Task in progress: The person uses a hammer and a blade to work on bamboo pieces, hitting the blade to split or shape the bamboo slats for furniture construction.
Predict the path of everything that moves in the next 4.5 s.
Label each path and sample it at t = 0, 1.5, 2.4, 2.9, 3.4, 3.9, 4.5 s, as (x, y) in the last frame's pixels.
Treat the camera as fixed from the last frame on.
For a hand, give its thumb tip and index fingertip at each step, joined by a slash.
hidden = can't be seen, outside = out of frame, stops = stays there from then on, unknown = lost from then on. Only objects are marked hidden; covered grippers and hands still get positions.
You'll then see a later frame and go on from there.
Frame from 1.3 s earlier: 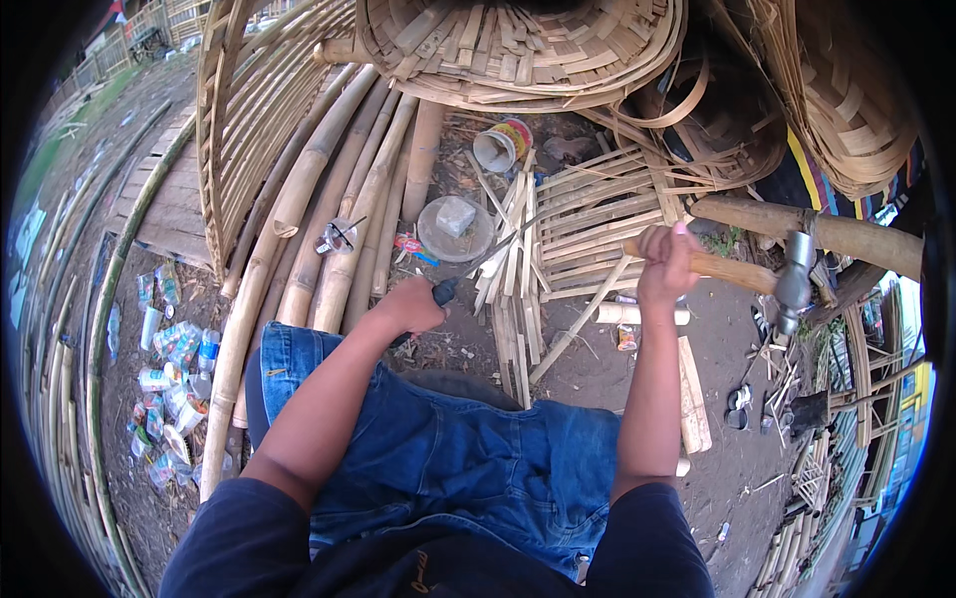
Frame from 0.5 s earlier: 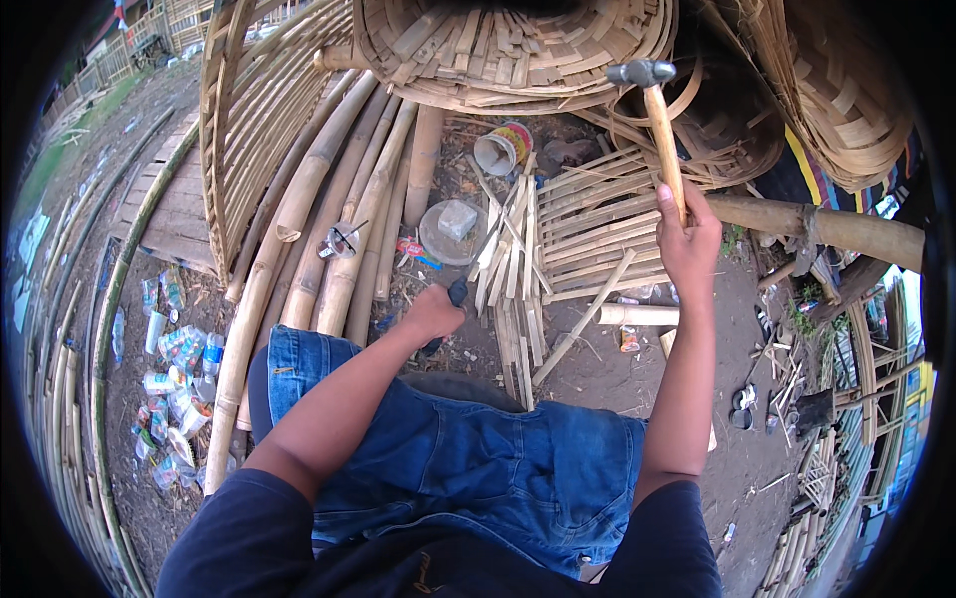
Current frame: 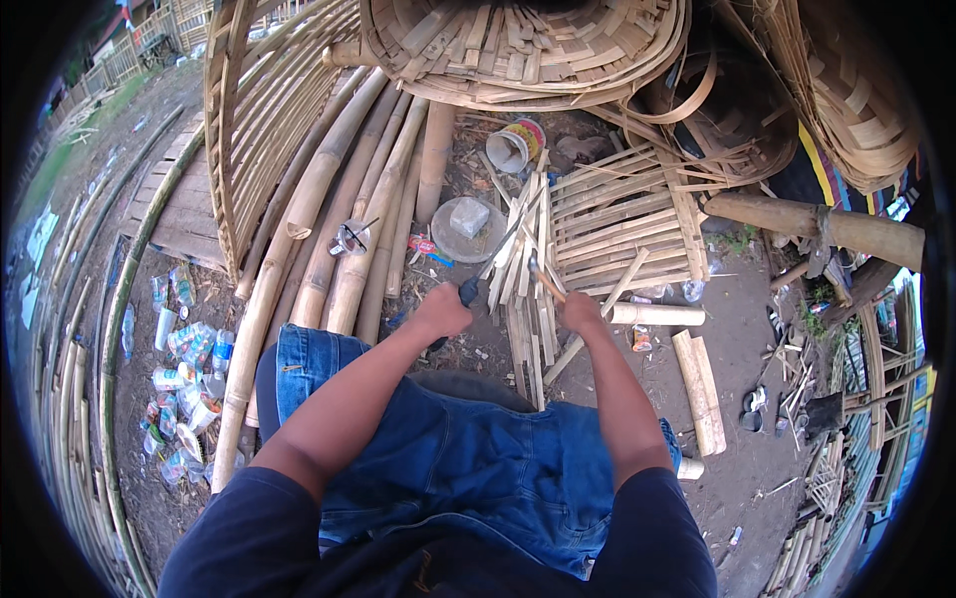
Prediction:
wooden-handled hammer: (551, 287) (715, 148) (619, 227) (661, 204) (542, 325) (608, 277) (683, 276)
black-handled machete: (490, 262) (486, 274) (489, 272) (482, 276) (464, 271) (484, 284) (471, 286)
left hand: (461, 314)/(456, 320) (434, 314)/(430, 311) (436, 319)/(432, 320) (432, 320)/(430, 317) (428, 315)/(422, 313) (438, 322)/(434, 317) (429, 324)/(422, 320)
right hand: (557, 305)/(569, 307) (693, 200)/(686, 221) (603, 257)/(602, 271) (638, 248)/(631, 264) (549, 337)/(559, 343) (578, 289)/(578, 295) (645, 253)/(638, 283)

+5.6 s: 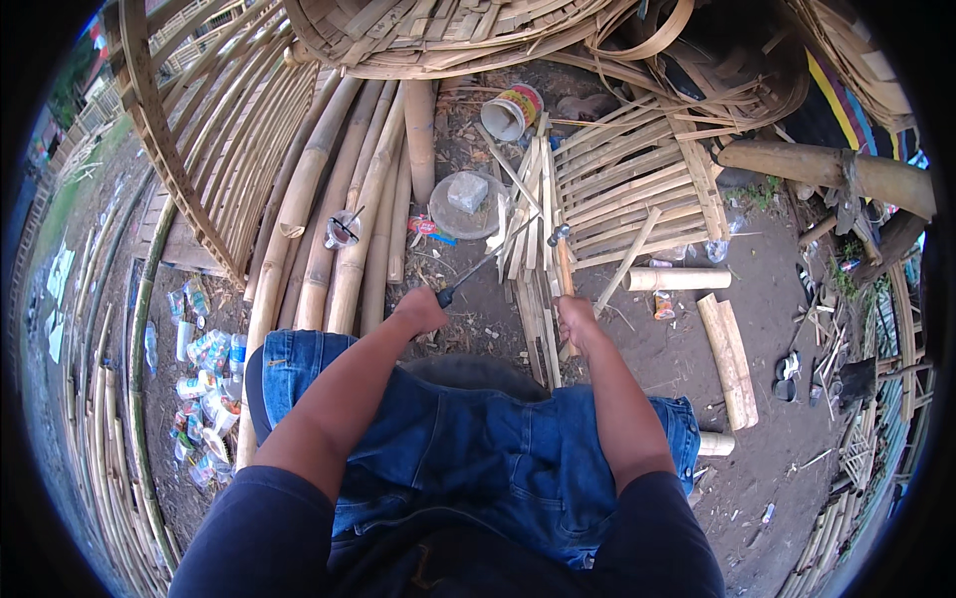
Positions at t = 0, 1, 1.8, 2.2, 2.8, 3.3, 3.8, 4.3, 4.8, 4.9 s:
wooden-handled hammer: (565, 272) (563, 244) (614, 179) (570, 248) (562, 232) (560, 236) (544, 239) (593, 182) (566, 261) (574, 248)
black-handled machete: (475, 269) (496, 252) (492, 246) (465, 243) (488, 241) (487, 253) (474, 262) (482, 260) (486, 255) (499, 262)
pointed split bamboo slat: (506, 247) (519, 238) (516, 232) (487, 193) (512, 213) (512, 228) (501, 221) (510, 229) (515, 224) (524, 234)
left hand: (437, 316)/(429, 310) (448, 286)/(440, 287) (443, 286)/(439, 292) (440, 279)/(437, 290) (456, 281)/(452, 288) (450, 297)/(448, 304) (442, 303)/(436, 315) (446, 304)/(438, 315) (447, 297)/(440, 303) (463, 302)/(456, 306)
right hand: (556, 296)/(562, 307) (566, 267)/(564, 290) (608, 222)/(601, 243) (566, 268)/(566, 284) (565, 257)/(566, 274) (564, 259)/(565, 277) (552, 263)/(558, 283) (589, 222)/(589, 240) (571, 276)/(578, 294) (577, 269)/(580, 287)

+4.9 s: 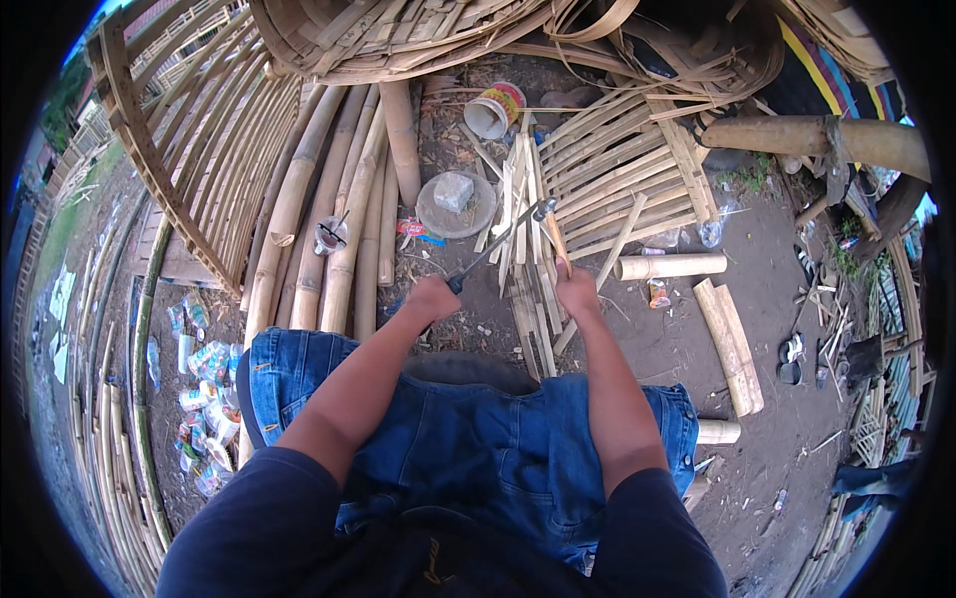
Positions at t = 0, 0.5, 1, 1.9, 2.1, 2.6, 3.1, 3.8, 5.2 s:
wooden-handled hammer: (556, 239) (556, 215) (560, 283) (556, 314) (553, 309) (672, 168) (556, 234) (556, 239) (549, 219)
black-handled machete: (481, 259) (482, 261) (471, 263) (468, 268) (467, 264) (470, 251) (481, 266) (486, 277) (475, 292)
pointed split bamboo slat: (503, 229) (502, 235) (495, 222) (486, 215) (494, 228) (499, 220) (516, 240) (526, 242) (516, 233)
left hand: (447, 301)/(441, 305) (449, 300)/(440, 298) (446, 299)/(438, 300) (457, 309)/(450, 313) (433, 306)/(427, 311) (432, 289)/(424, 293) (443, 296)/(436, 294) (451, 308)/(440, 304) (451, 322)/(440, 316)
right hand: (559, 260)/(565, 278) (570, 243)/(577, 262) (562, 295)/(574, 307) (561, 322)/(574, 327) (560, 317)/(571, 331) (631, 198)/(618, 211) (552, 254)/(556, 272) (553, 256)/(555, 272) (551, 244)/(554, 259)

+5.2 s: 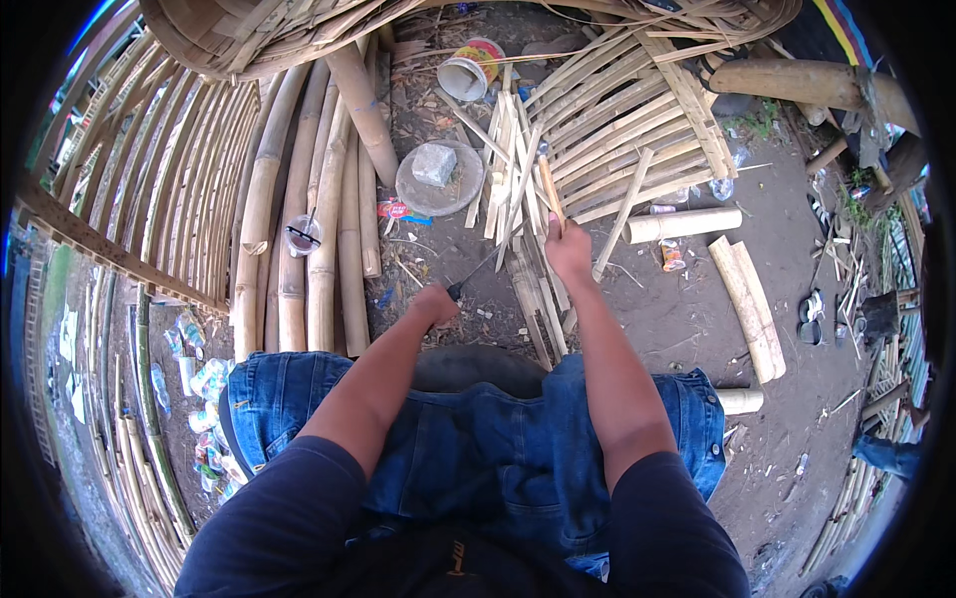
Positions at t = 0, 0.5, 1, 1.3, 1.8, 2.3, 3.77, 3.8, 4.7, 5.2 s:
wooden-handled hammer: (550, 187) (535, 270) (531, 270) (528, 196) (529, 257) (524, 258) (556, 224) (562, 223) (566, 260) (554, 265)
black-handled machete: (475, 272) (470, 275) (470, 281) (470, 284) (469, 283) (475, 284) (451, 266) (449, 271) (432, 324) (435, 328)
pointed split bamboo slat: (514, 202) (483, 191) (477, 196) (487, 203) (485, 201) (461, 186) (492, 177) (488, 187) (435, 323) (443, 319)
pale split bamboo slat: hidden hidden hidden hidden hidden (481, 182) (503, 132) (506, 131) (538, 208) (547, 210)
left hand: (451, 308)/(439, 302) (450, 311)/(437, 312) (448, 315)/(437, 316) (447, 319)/(434, 322) (446, 315)/(438, 314) (471, 322)/(468, 326) (440, 305)/(431, 303) (438, 310)/(429, 308) (398, 351)/(388, 346) (403, 345)/(388, 345)
right hand: (554, 215)/(559, 231) (545, 281)/(556, 292) (533, 277)/(546, 286) (537, 230)/(545, 239) (534, 276)/(544, 283) (530, 272)/(539, 285) (565, 240)/(565, 259) (569, 238)/(569, 257) (574, 268)/(577, 282) (565, 279)/(574, 280)

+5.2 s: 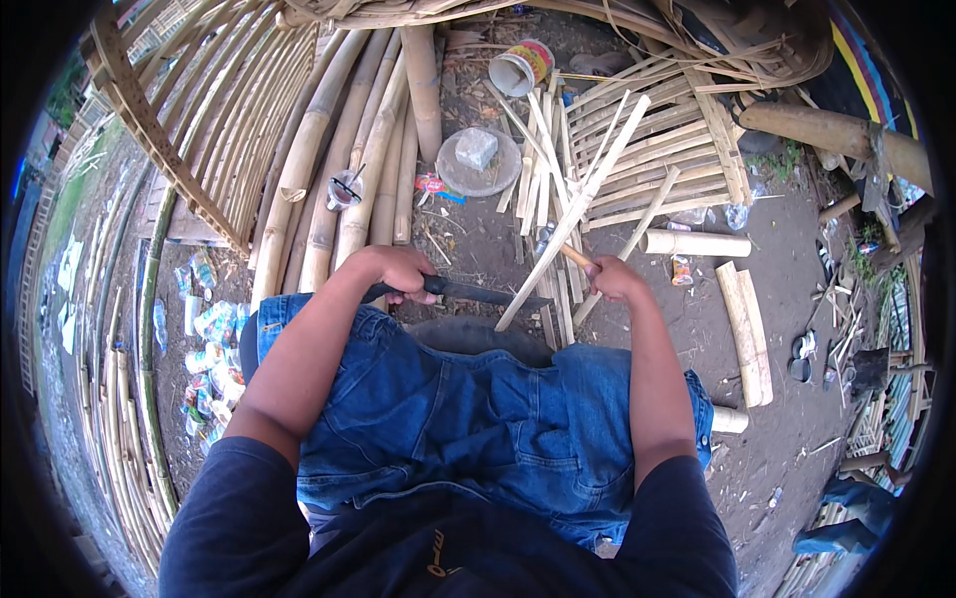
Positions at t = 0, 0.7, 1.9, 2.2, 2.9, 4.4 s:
wooden-handled hammer: (577, 257) (557, 271) (555, 292) (590, 256) (570, 276) (450, 249)
black-handled machete: (466, 292) (469, 291) (467, 301) (467, 311) (446, 278) (417, 212)
pointed split bamboo slat: (565, 217) (521, 216) (527, 217) (453, 219) stops
pale split bamboo slat: (578, 206) (530, 208) (540, 208) (548, 244) (568, 239) (568, 239)
left hand: (433, 302)/(419, 300) (433, 315)/(411, 310) (432, 324)/(416, 319) (429, 328)/(414, 321) (423, 303)/(406, 300) (444, 262)/(444, 254)
right hand: (585, 271)/(592, 275) (575, 280)/(590, 286) (575, 290)/(584, 302) (592, 269)/(596, 290) (575, 291)/(574, 300) (466, 297)/(472, 300)

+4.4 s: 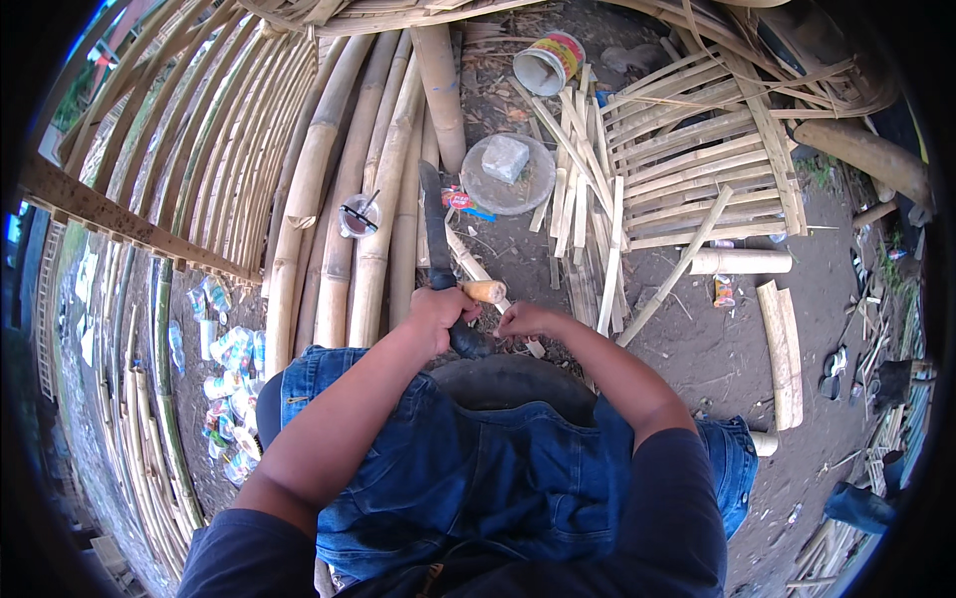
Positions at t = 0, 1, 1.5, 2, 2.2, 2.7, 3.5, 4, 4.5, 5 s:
wooden-handled hammer: (478, 292) hidden hidden hidden hidden hidden (435, 293) stops
black-handled machete: (438, 247) (430, 241) (427, 241) (432, 242) (430, 241) (446, 228) (464, 268) (475, 271) stops
pointed split bamboo slat: (471, 265) (471, 265) (471, 265) (471, 265) (471, 265) (471, 265) (471, 265) (501, 268) stops
left hand: (472, 304)/(471, 294) (467, 279)/(461, 276) (475, 276)/(471, 274) (477, 275)/(473, 274) (474, 273)/(471, 274) (483, 280)/(474, 270) (489, 316)/(482, 308) (493, 324)/(486, 314) (495, 324)/(488, 317) (495, 322)/(492, 319)
right hand: (495, 330)/(502, 331) (431, 345)/(426, 319) (428, 344)/(425, 324) (444, 343)/(440, 326) (456, 341)/(450, 324) (490, 319)/(479, 300) (540, 317)/(548, 303) (538, 342)/(546, 335) (541, 337)/(544, 336) (544, 336)/(548, 331)

